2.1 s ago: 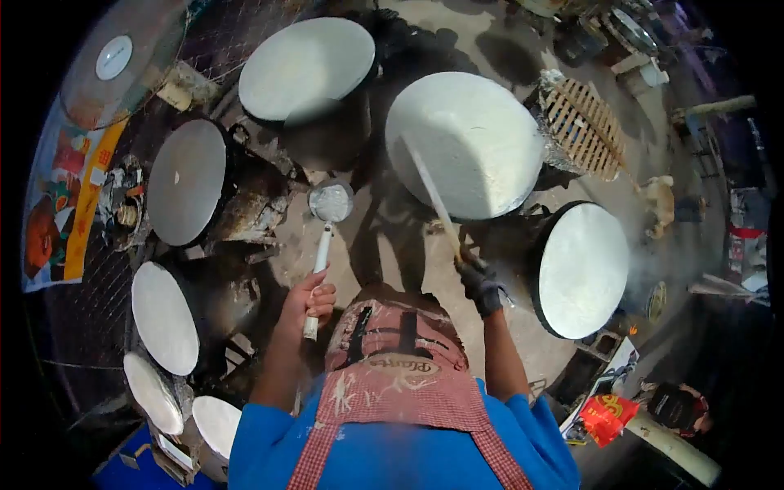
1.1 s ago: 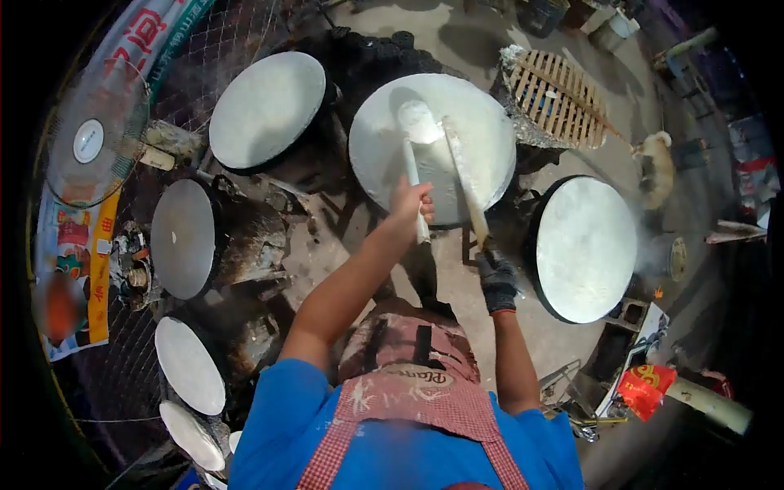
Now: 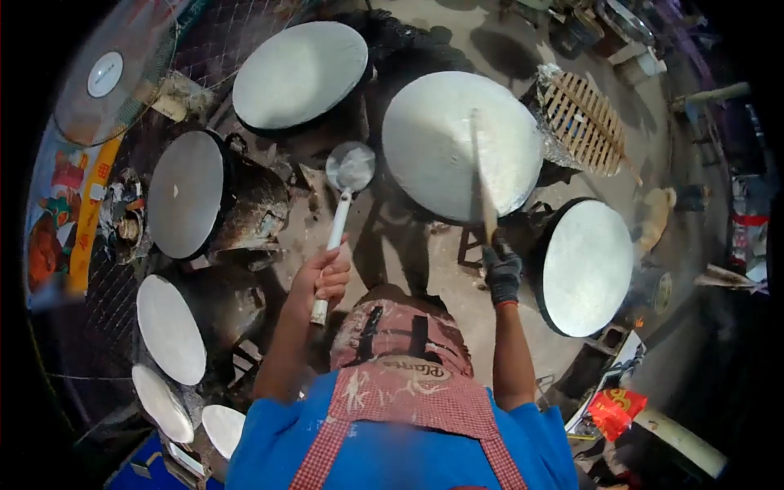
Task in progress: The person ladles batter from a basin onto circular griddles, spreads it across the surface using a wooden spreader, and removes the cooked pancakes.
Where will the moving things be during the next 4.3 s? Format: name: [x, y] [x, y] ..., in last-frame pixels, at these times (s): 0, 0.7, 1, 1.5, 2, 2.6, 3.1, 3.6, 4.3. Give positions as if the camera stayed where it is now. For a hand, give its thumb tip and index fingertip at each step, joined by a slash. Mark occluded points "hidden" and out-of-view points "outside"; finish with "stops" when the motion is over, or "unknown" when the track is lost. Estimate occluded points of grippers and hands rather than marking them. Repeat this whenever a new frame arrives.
metal ladle with white handle: [339, 218] [320, 272] [316, 272] [275, 305] [291, 309] [339, 311] [267, 380] [261, 413] [307, 456]
long flat wooden spreader: [484, 186] [474, 181] [466, 180] [367, 205] [347, 241] [388, 235] [264, 274] [214, 285] [220, 390]
left hand: [331, 250]/[351, 239] [316, 298]/[330, 287] [313, 296]/[326, 286] [286, 325]/[283, 343] [292, 334]/[302, 322] [335, 336]/[345, 334] [286, 390]/[287, 389] [276, 416]/[275, 413] [315, 446]/[322, 451]
right hand: [486, 249]/[493, 236] [474, 250]/[478, 238] [475, 255]/[476, 246] [401, 279]/[400, 269] [404, 294]/[407, 282] [434, 284]/[442, 275] [327, 286]/[325, 279] [262, 290]/[261, 282] [235, 358]/[232, 355]

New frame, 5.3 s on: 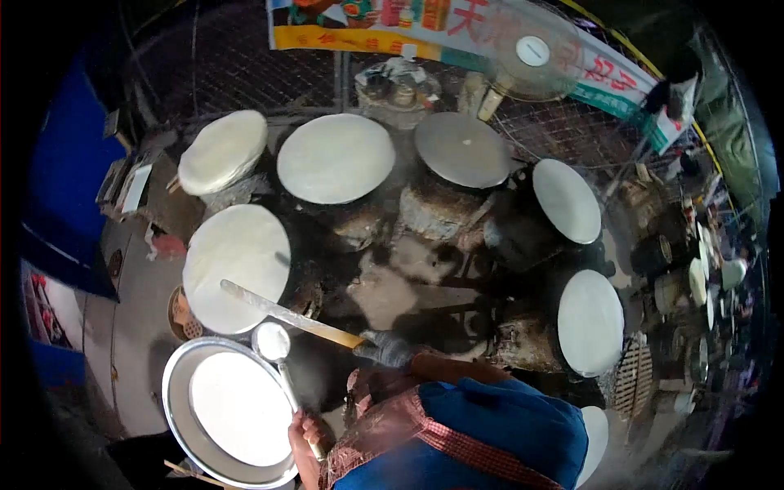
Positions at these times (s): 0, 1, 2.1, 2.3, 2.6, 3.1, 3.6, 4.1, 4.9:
metal ladle with white handle: [287, 382] [429, 279] [417, 281] [414, 282] [412, 285] [439, 285] [414, 287] [384, 282] [397, 296]
long flat wooden spreader: [300, 322] [438, 254] [421, 245] [411, 246] [433, 248] [444, 254] [408, 252] [369, 251] [367, 295]
left hand: [295, 412]/[301, 424] [419, 301]/[429, 298] [402, 294]/[395, 301] [401, 295]/[392, 303] [393, 297]/[394, 301] [422, 293]/[435, 297] [402, 300]/[393, 307] [378, 300]/[371, 310] [406, 316]/[409, 328]
right hand: [356, 354]/[360, 341] [469, 307]/[466, 306] [445, 306]/[448, 297] [440, 307]/[443, 298] [454, 310]/[458, 300] [459, 319]/[463, 310] [439, 313]/[443, 312] [422, 302]/[423, 300] [451, 287]/[443, 278]

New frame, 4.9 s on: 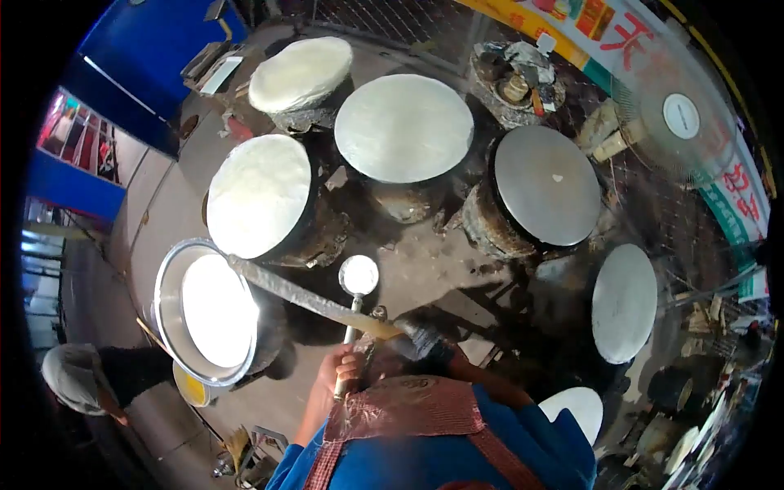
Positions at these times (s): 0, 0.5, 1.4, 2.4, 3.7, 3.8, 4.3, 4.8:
metal ladle with white handle: [353, 321] [341, 328] [245, 352] [227, 344] [216, 354] stops
long flat wooden spreader: [321, 305] [309, 341] [303, 231] [287, 129] [200, 121] [183, 125] [175, 113] [202, 67]
thin round pancake: [258, 196] [258, 196] [258, 196] [258, 196] [237, 190] [225, 191] [214, 181] [248, 165]
left hand: [349, 345]/[341, 359] [344, 357]/[339, 375] [258, 375]/[258, 382] [236, 361]/[236, 346] [224, 368]/[225, 357] [225, 370]/[226, 359] [232, 370]/[233, 361] [230, 369]/[227, 356]
right hand: [410, 347]/[411, 331] [398, 357]/[395, 341] [339, 291]/[342, 289] [303, 181]/[313, 173] [213, 173]/[224, 161] [193, 166]/[204, 157] [175, 144]/[182, 138] [215, 109]/[218, 105]

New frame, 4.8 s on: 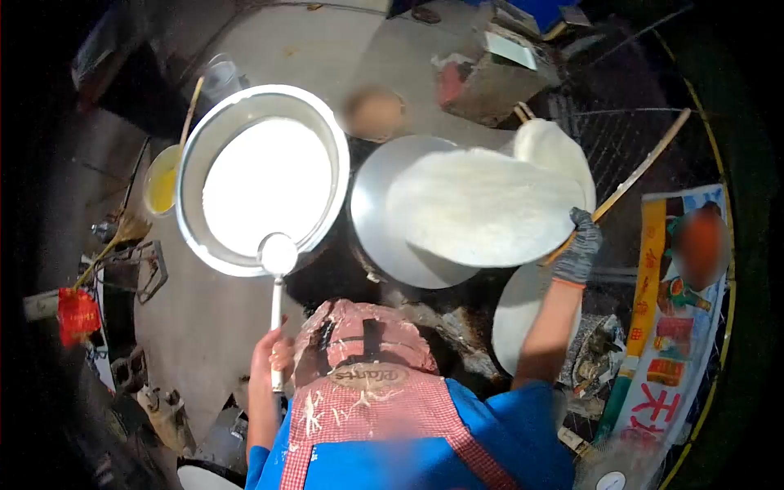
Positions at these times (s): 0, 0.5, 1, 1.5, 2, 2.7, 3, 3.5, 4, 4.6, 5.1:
metal ladle with white handle: [277, 300] [282, 288] [290, 293] [281, 294] [226, 235] [171, 205] [60, 147] [141, 194] [307, 258] [456, 211] [468, 132]
long flat wooden spreader: [622, 187] [696, 113] [498, 162] [499, 117] [307, 187] [244, 216] [208, 103] [238, 215] [363, 308] [484, 268] [495, 257]
thin round pancake: [485, 207] [666, 191] [553, 178] [558, 184] stops
left hand: [275, 331]/[286, 317] [275, 322]/[287, 305] [285, 327]/[297, 312] [282, 324]/[283, 339] [228, 260]/[230, 251] [171, 212]/[174, 214] [58, 175]/[66, 161] [138, 208]/[135, 210] [303, 258]/[296, 267] [443, 236]/[448, 214] [438, 176]/[446, 138]
right hand: [576, 210]/[575, 205] [693, 165]/[697, 158] [538, 190]/[539, 187] [519, 168]/[531, 170] [354, 201]/[361, 188] [277, 268]/[288, 252] [248, 185]/[262, 161] [267, 278]/[288, 275] [384, 374]/[392, 365] [463, 331]/[476, 320] [469, 293]/[479, 288]

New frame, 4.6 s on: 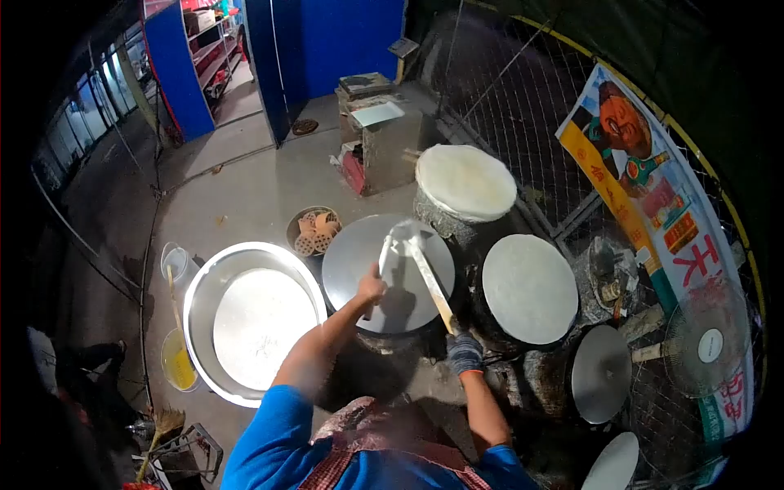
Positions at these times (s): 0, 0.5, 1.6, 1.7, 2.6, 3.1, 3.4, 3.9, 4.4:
metal ladle with white handle: [383, 260] [345, 202] [309, 319] [310, 320] [288, 360] [285, 371] [282, 377] [280, 387] [277, 395]
long flat wooden spreader: [432, 284] [446, 272] [416, 264] [387, 262] [413, 243] [382, 257] [389, 231] [378, 239] [378, 270]
left hand: [386, 284]/[380, 267] [347, 245]/[333, 217] [311, 363]/[298, 340] [315, 366]/[301, 341] [316, 396]/[295, 382] [316, 404]/[293, 393] [317, 407]/[293, 397] [316, 416]/[292, 408] [315, 423]/[292, 416]
right hand: [452, 341]/[458, 327] [446, 312]/[452, 304] [427, 301]/[426, 295] [413, 304]/[412, 299] [441, 269]/[436, 269] [428, 274]/[427, 278] [429, 255]/[428, 257] [419, 255]/[415, 252] [420, 269]/[412, 270]

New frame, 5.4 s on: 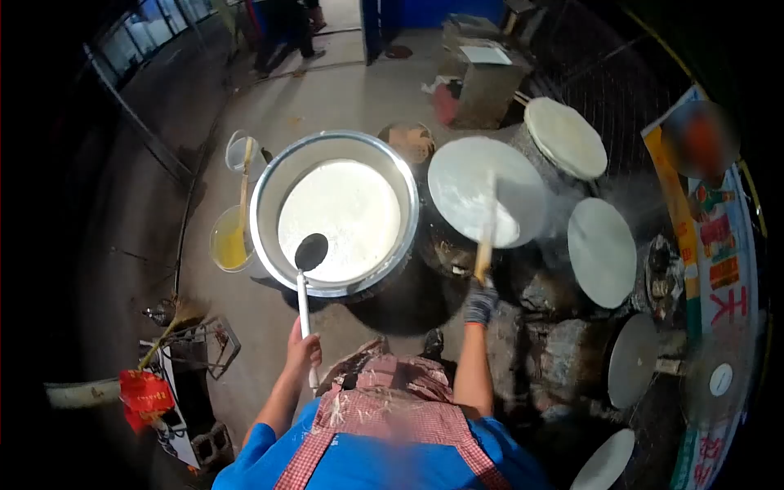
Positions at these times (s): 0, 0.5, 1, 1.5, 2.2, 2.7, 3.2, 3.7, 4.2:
metal ladle with white handle: [303, 300] [334, 293] [372, 279] [400, 280] [373, 266] [396, 238] [476, 219] [428, 256] [419, 270]
long flat wooden spreader: [488, 233] [460, 227] [520, 237] [542, 197] [504, 219] [532, 223] [504, 242] [505, 226] [520, 276]
left hand: [317, 338]/[304, 314] [333, 327]/[329, 339] [370, 311]/[369, 313] [403, 315]/[399, 299] [364, 289]/[362, 302] [393, 265]/[393, 260] [484, 241]/[479, 233] [420, 277]/[428, 271] [395, 287]/[387, 294]
right hand: [475, 280]/[482, 277] [479, 274]/[486, 272] [520, 280]/[522, 276] [543, 235]/[549, 235] [504, 270]/[503, 267] [538, 259]/[543, 253] [510, 294]/[514, 295] [507, 299]/[520, 294] [502, 332]/[508, 338]

